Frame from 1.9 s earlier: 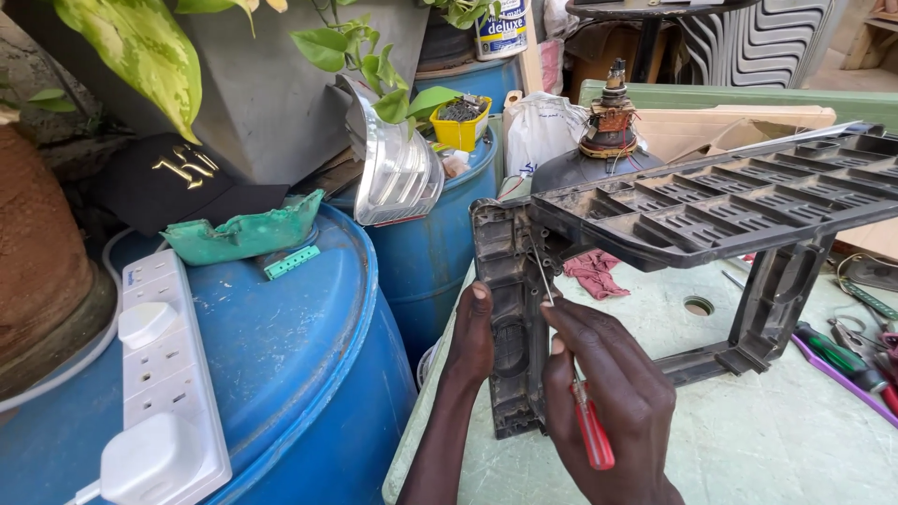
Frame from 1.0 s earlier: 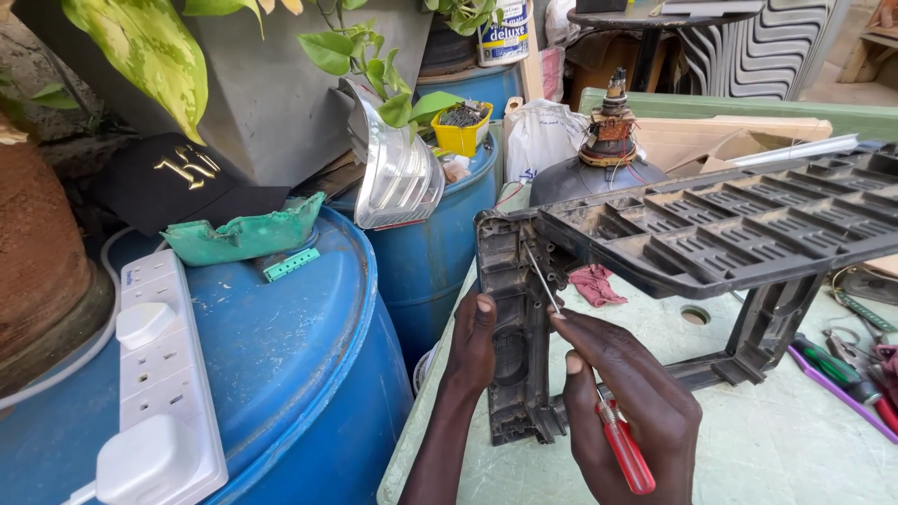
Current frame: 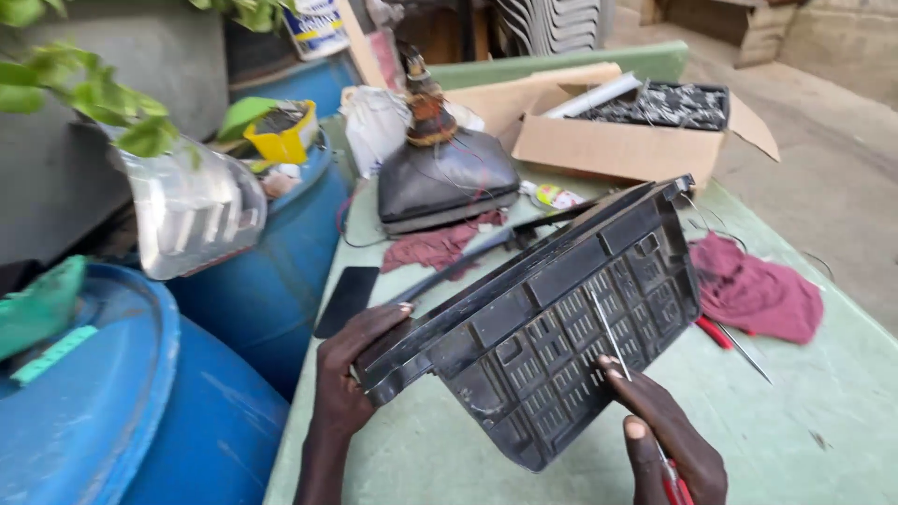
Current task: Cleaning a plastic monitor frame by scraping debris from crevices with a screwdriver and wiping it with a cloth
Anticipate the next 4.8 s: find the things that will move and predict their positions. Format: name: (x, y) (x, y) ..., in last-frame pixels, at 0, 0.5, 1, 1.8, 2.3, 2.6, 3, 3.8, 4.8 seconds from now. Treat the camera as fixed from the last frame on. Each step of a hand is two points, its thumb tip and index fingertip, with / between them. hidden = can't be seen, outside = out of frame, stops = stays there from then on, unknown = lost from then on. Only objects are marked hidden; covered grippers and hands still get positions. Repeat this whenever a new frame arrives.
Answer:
black plastic monitor frame: (533, 288) (562, 342) (565, 334) (548, 333) (531, 346) (536, 348) (549, 341) (544, 346) (544, 347)
red-handled screwdriver: (641, 407) (703, 449) (697, 416) outside (593, 504) outside (581, 491) outside outside
left hand: (403, 353)/(408, 315) (432, 390)/(430, 338) (378, 462)/(396, 439) (472, 418)/(494, 415) (477, 423)/(510, 420) (479, 421)/(503, 438) (478, 425)/(501, 427) (477, 424)/(505, 415) (477, 424)/(504, 397)
right hand: (631, 422)/(610, 375) (687, 433)/(658, 390) (683, 453)/(685, 355) outside/(554, 466) (565, 497)/(530, 476) outside/(529, 483) (548, 481)/(519, 460) outside/(519, 482) (569, 499)/(533, 485)

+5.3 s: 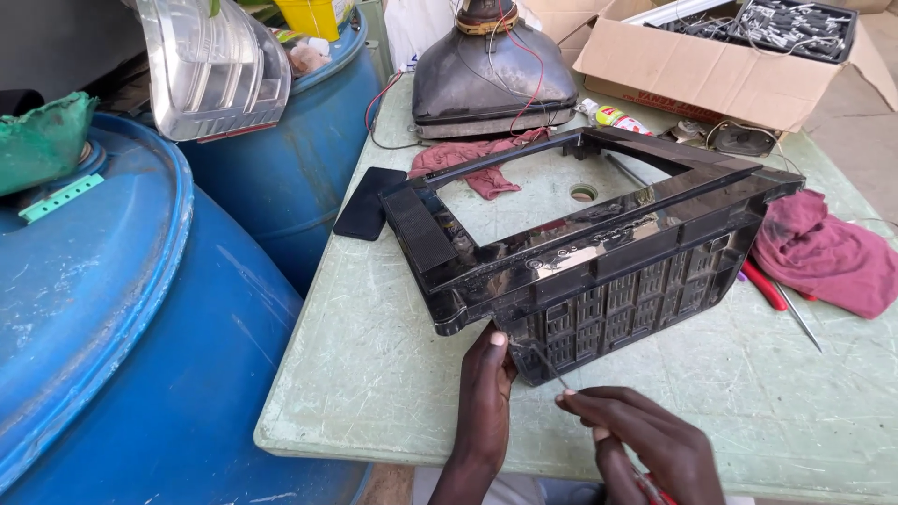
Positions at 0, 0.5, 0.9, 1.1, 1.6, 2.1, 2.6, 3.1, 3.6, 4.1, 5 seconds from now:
black plastic monitor frame: (592, 252) (594, 249) (586, 251) (578, 249) (569, 255) (562, 255) (562, 252) (584, 242) (593, 238) (596, 244) (602, 248)
red-handled screwdriver: (610, 442) (614, 437) (892, 369) (854, 348) (733, 348) stops
maroon-pink cloth: (825, 255) (825, 255) (825, 255) (825, 255) (825, 255) (796, 221) outside outside (651, 317) (547, 368) (541, 374)
left hand: (501, 333)/(524, 328) (497, 332)/(525, 303) (483, 338)/(502, 328) (475, 332)/(489, 319) (466, 333)/(480, 340) (460, 337)/(474, 334) (461, 334)/(478, 336) (482, 335)/(503, 313) (479, 326)/(489, 303) (488, 333)/(534, 342) (505, 333)/(541, 321)
right hand: (597, 424)/(552, 403) (598, 416)/(557, 392) (807, 340)/(787, 371) (792, 316)/(815, 376) (748, 324)/(794, 358) (801, 227)/(806, 239) outside outside (647, 342)/(648, 315) (512, 378)/(511, 351) (514, 372)/(512, 337)

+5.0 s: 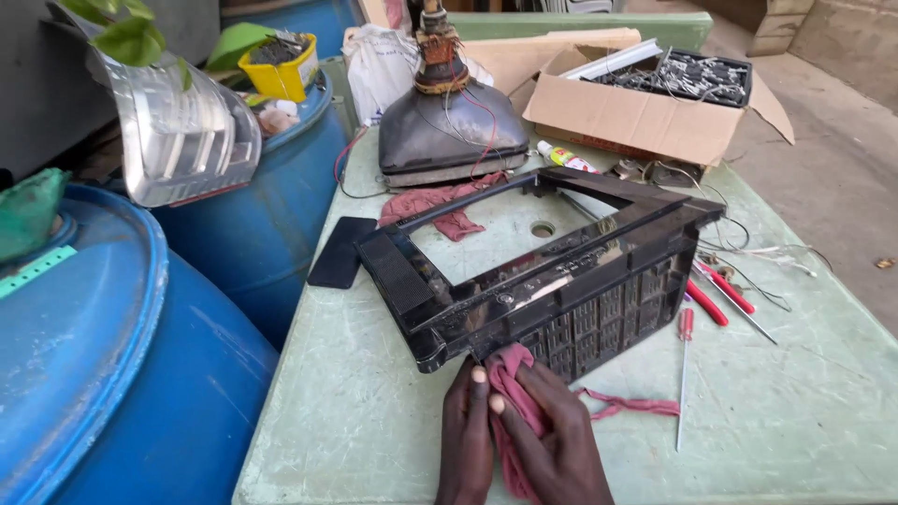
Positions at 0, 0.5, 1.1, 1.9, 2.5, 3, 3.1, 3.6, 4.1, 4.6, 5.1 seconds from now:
black plastic monitor frame: (561, 278) (562, 273) (566, 273) (564, 272) (558, 273) (561, 274) (558, 275) (560, 275) (550, 277) (560, 275) (531, 276)
maroon-pink cloth: (516, 400) (504, 363) (509, 399) (505, 363) (565, 385) (577, 379) (603, 352) (624, 338) (619, 323) (529, 343) (581, 289)
left hand: (481, 364)/(513, 350) (478, 365)/(503, 338) (484, 362)/(509, 334) (478, 361)/(496, 324) (477, 364)/(496, 328) (477, 364)/(495, 331) (476, 363)/(498, 336) (475, 363)/(485, 331) (470, 364)/(472, 336) (476, 367)/(486, 327) (476, 367)/(485, 336)
right hand: (492, 400)/(488, 367) (498, 401)/(493, 355) (494, 396)/(472, 362) (496, 370)/(495, 339) (544, 346)/(543, 321) (586, 344)/(572, 304) (612, 321)/(605, 285) (633, 309)/(614, 293) (614, 311)/(594, 295) (525, 361)/(520, 348) (610, 251)/(601, 221)

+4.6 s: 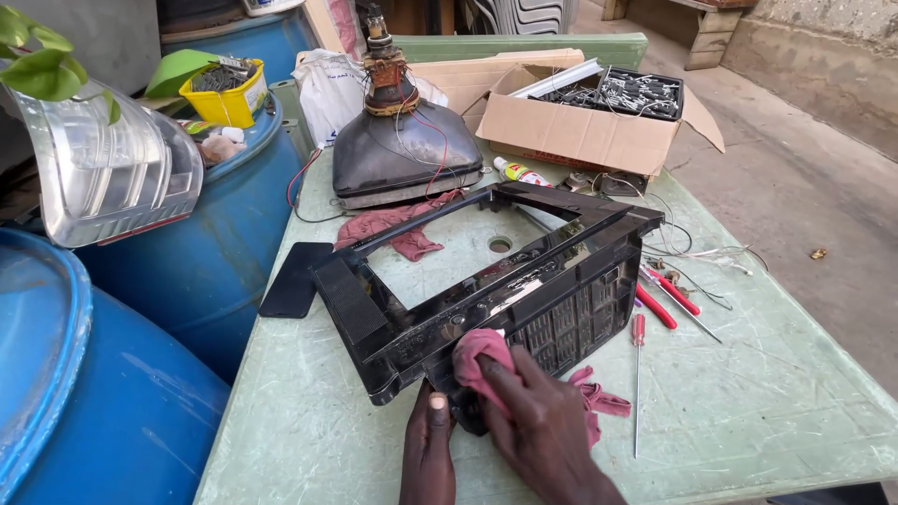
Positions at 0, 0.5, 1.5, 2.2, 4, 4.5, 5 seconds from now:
black plastic monitor frame: (516, 295) (484, 299) (511, 291) (502, 305) hidden hidden (506, 310)
maroon-pink cloth: (488, 368) (533, 311) (421, 386) (530, 336) (516, 349) (562, 300) (570, 341)
left hand: (437, 396)/(447, 352) (438, 395)/(447, 361) (445, 399)/(445, 370) (444, 397)/(446, 373) unknown
right hand: (487, 386)/(481, 372) (558, 271)/(548, 242) (400, 355)/(395, 355) (525, 284)/(502, 276) (509, 317)/(490, 301) (566, 348)/(568, 283) (580, 332)/(593, 350)

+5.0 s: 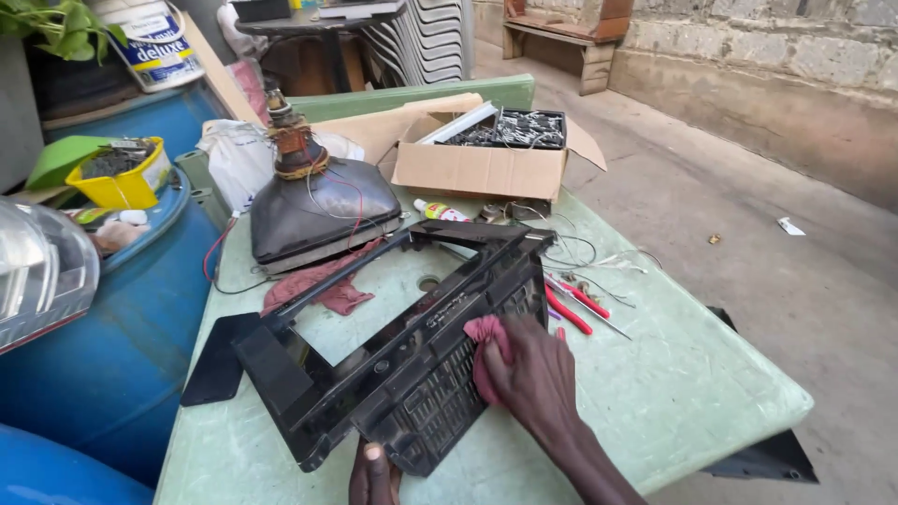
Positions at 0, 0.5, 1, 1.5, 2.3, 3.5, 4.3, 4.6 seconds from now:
black plastic monitor frame: (432, 332) (417, 327) (406, 334) (395, 341) stops
maroon-pink cloth: (490, 351) (504, 391) (585, 336) (563, 385) (594, 322) (515, 338) (536, 347) (511, 328)
left hand: (378, 452)/(368, 440) (359, 439)/(359, 420) unknown
right hand: (498, 341)/(511, 355) (512, 384)/(516, 383) (605, 312)/(613, 296) (575, 338)/(556, 335) (587, 314)/(585, 296) (511, 361)/(506, 313) (518, 362)/(517, 308) (507, 360)/(501, 292)

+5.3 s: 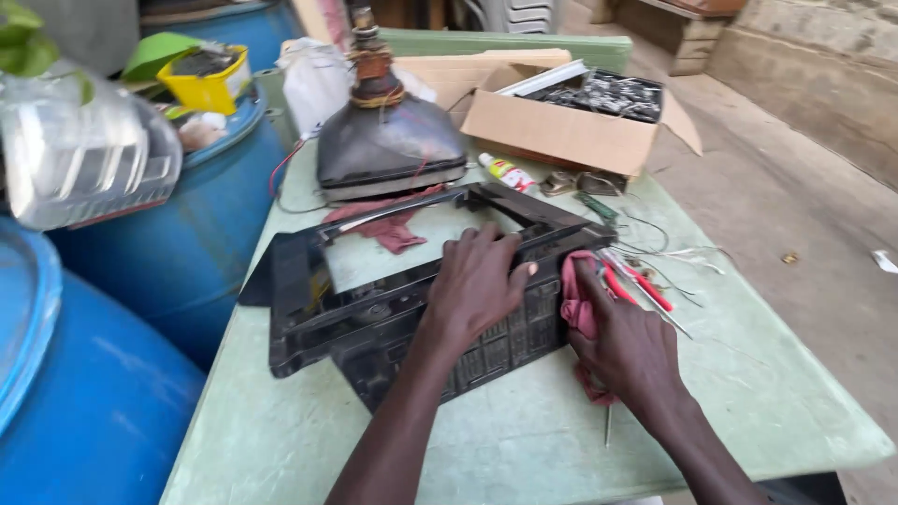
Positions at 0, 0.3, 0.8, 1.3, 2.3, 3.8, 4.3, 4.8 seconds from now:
maroon-pink cloth: (578, 309) (564, 316) (572, 311) (571, 375) (575, 345) (554, 363) (643, 226) (538, 243)
left hand: (529, 265)/(519, 243) (526, 262)/(517, 244) (530, 264)/(519, 244) (535, 269)/(521, 244) (535, 268)/(522, 245) (537, 268)/(521, 240) (526, 284)/(481, 245) (524, 286)/(483, 251)
right hand: (570, 330)/(575, 262) (541, 330)/(568, 261) (557, 327)/(568, 258) (573, 381)/(558, 312) (569, 362)/(566, 319) (544, 382)/(544, 333) (632, 237)/(630, 220) (534, 261)/(533, 249)

